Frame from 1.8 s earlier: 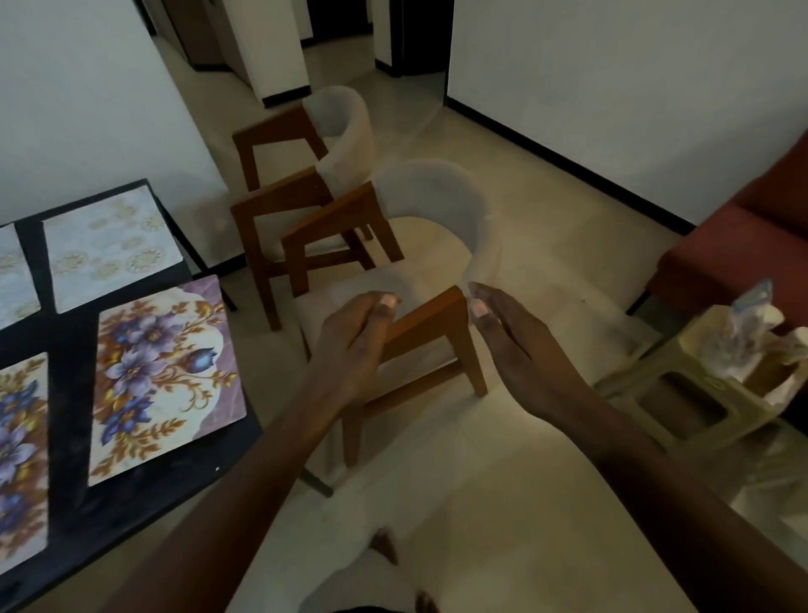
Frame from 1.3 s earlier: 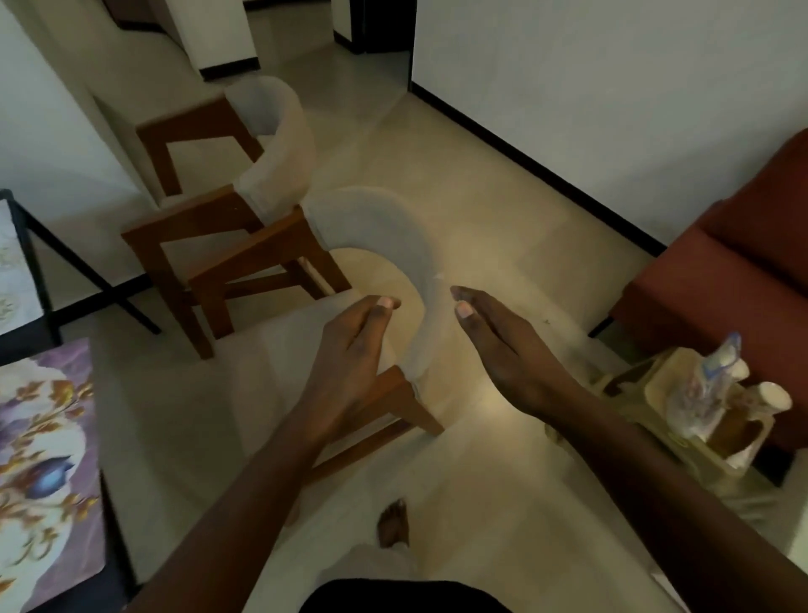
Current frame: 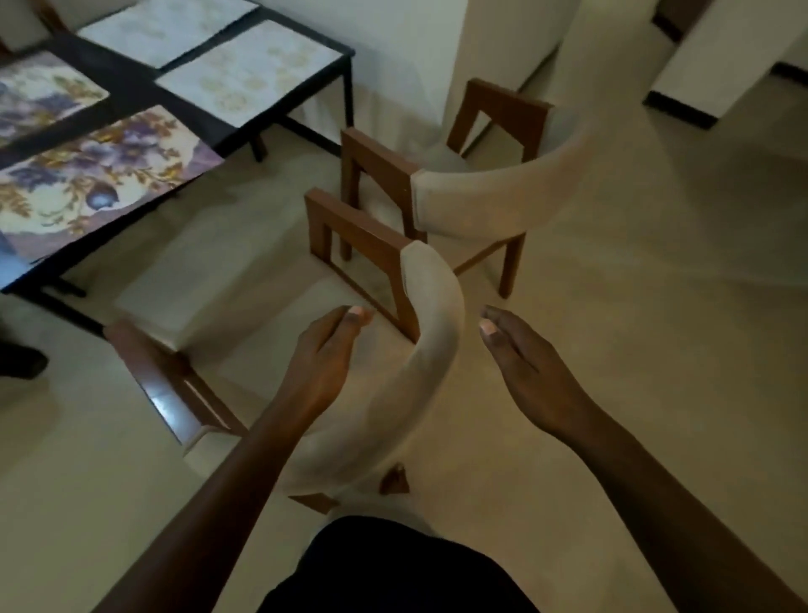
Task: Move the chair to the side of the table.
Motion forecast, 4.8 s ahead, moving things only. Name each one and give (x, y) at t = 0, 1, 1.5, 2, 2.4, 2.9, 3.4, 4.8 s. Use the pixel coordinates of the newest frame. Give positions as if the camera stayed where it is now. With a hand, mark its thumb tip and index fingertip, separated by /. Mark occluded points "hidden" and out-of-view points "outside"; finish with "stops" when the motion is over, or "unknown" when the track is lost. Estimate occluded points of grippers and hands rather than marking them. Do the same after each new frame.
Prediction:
wooden armchair with beige upholstery: (284, 348) (333, 354) (333, 354) (308, 325) (293, 321) stops
left hand: (353, 304)/(377, 310) (268, 424)/(246, 430) (227, 427)/(204, 446) (208, 392)/(192, 408) (195, 383)/(181, 400) (198, 389)/(180, 404) (198, 394)/(182, 408) (227, 353)/(183, 362)
right hand: (487, 327)/(478, 307) (423, 280)/(431, 274) (414, 280)/(416, 258) (382, 238)/(380, 220) (368, 229)/(366, 206) (365, 232)/(368, 208) (366, 232)/(368, 206) (362, 227)/(369, 200)

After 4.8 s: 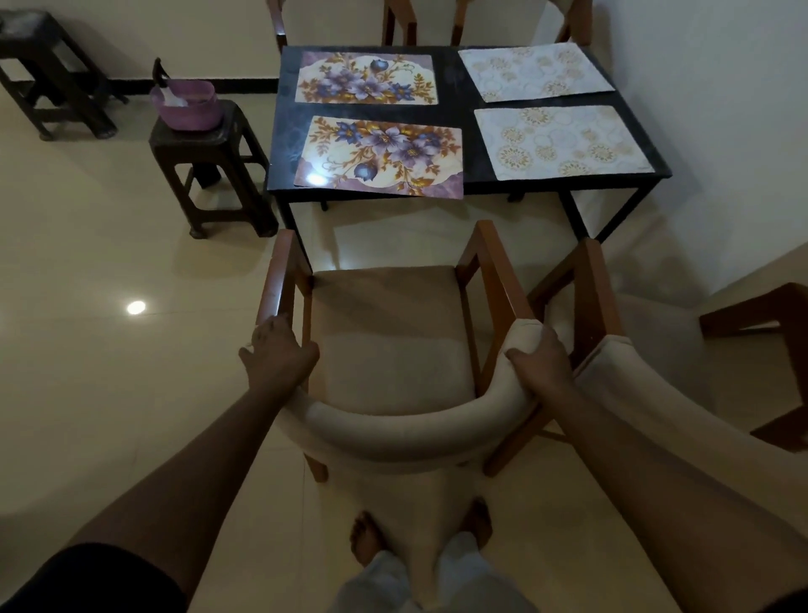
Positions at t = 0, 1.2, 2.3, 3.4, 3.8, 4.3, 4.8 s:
wooden armchair with beige upholstery: (394, 354) (410, 350) stops
wooden armchair with beige upholstery: (675, 367) (649, 384) (626, 392) (585, 345) stops
left hand: (315, 348)/(289, 326) (696, 375)/(642, 349) (642, 364)/(603, 348) (597, 330)/(558, 322) (590, 328)/(553, 320) stops
right hand: (508, 346)/(539, 327) outside outside (787, 311)/(781, 299) (786, 309)/(776, 299) (782, 309)/(781, 299) (790, 316)/(793, 303)

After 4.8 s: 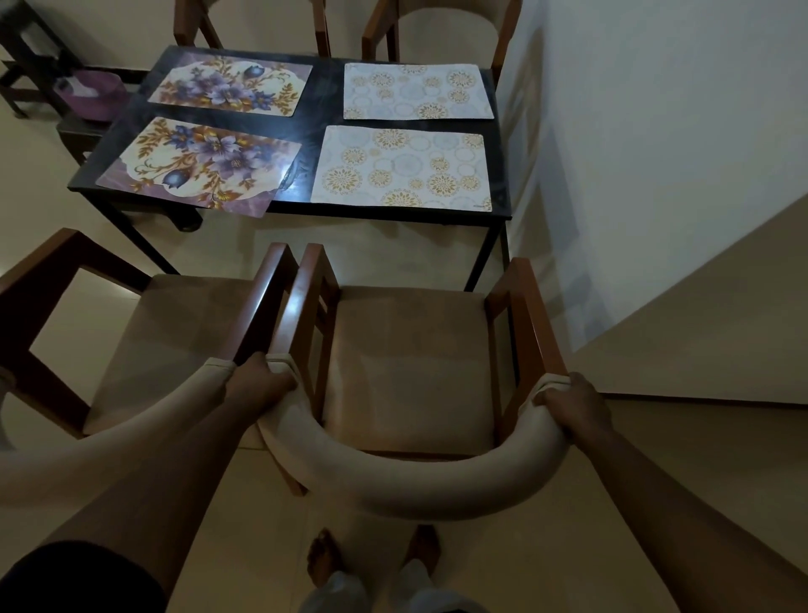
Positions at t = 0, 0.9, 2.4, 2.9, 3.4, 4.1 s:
wooden armchair with beige upholstery: (410, 386) (412, 384) (475, 333) stops
left hand: (295, 378)/(271, 366) (293, 379)/(269, 366) outside outside outside outside
right hand: (536, 395)/(560, 379) (532, 398)/(556, 384) outside/(36, 389) outside outside outside

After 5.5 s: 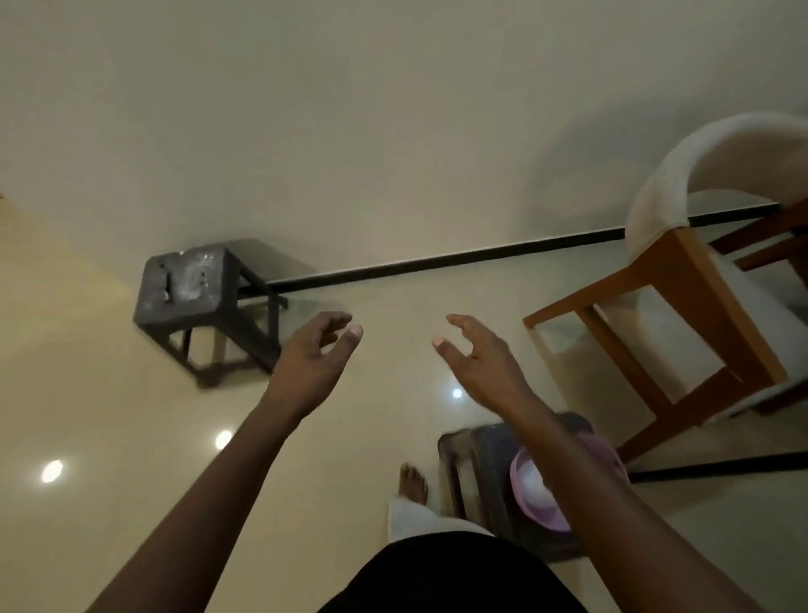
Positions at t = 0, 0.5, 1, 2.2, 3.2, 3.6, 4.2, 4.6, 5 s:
wooden armchair with beige upholstery: (713, 291) (713, 291) (713, 291) (704, 273) (734, 283) (752, 289) stops
left hand: (357, 327)/(352, 314) (455, 133)/(457, 135) (599, 78)/(603, 84) (806, 167)/outside outside outside outside outside outside
right hand: (438, 338)/(448, 314) (512, 166)/(530, 164) (645, 134)/(667, 146) (708, 213)/(691, 245) (720, 221)/(712, 244) (747, 224)/(737, 243) (740, 234)/(727, 252) (741, 230)/(728, 247) (750, 220)/(735, 241)

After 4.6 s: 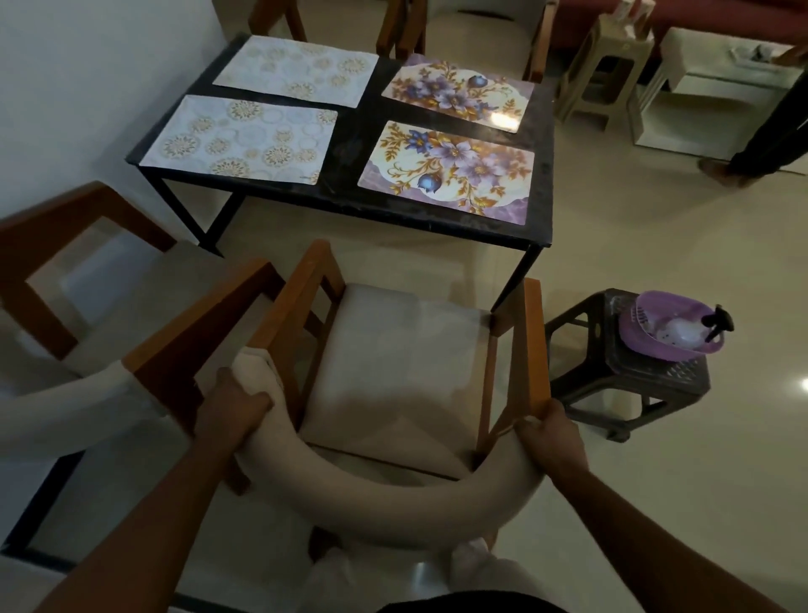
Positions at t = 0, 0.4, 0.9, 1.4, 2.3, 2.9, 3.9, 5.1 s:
wooden armchair with beige upholstery: (398, 392) (383, 396) (390, 401) (389, 400) (380, 395) (377, 386) stops
wooden armchair with beige upholstery: (133, 322) (133, 322) (133, 322) (133, 322) (133, 322) (133, 322) (133, 322) (104, 334)
left hand: (267, 397)/(233, 390) (265, 380)/(230, 381) (261, 412)/(230, 389) (246, 375)/(242, 395) (262, 394)/(229, 376) (206, 347)/(203, 324) outside outside
right hand: (522, 420)/(540, 409) (510, 424)/(535, 410) (518, 423)/(537, 411) (515, 425)/(542, 410) (485, 426)/(529, 401) (310, 341)/(334, 323) (59, 344)/(125, 321) (76, 369)/(149, 354)

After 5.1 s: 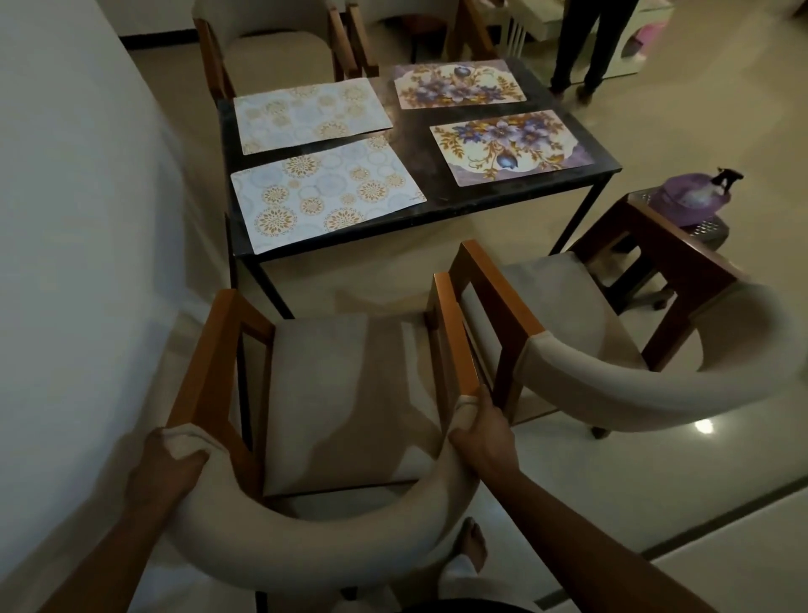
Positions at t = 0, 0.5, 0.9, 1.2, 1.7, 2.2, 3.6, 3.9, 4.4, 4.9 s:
wooden armchair with beige upholstery: (341, 423) (366, 402) (370, 400) (371, 399) (376, 398) (377, 398) (324, 373) (324, 373) (324, 373) hidden
left hand: (200, 455)/(183, 463) (245, 447)/(202, 438) (254, 443)/(209, 432) (259, 447)/(213, 434) (263, 450)/(216, 437) (265, 450)/(214, 438) (564, 340)/(546, 320) (665, 323)/(644, 303) outside outside
right hand: (450, 428)/(483, 383) (482, 379)/(502, 340) (486, 376)/(504, 335) (491, 375)/(506, 335) (496, 373)/(511, 333) (497, 375)/(512, 334) (621, 353)/(627, 328) (739, 333)/(740, 314) outside outside

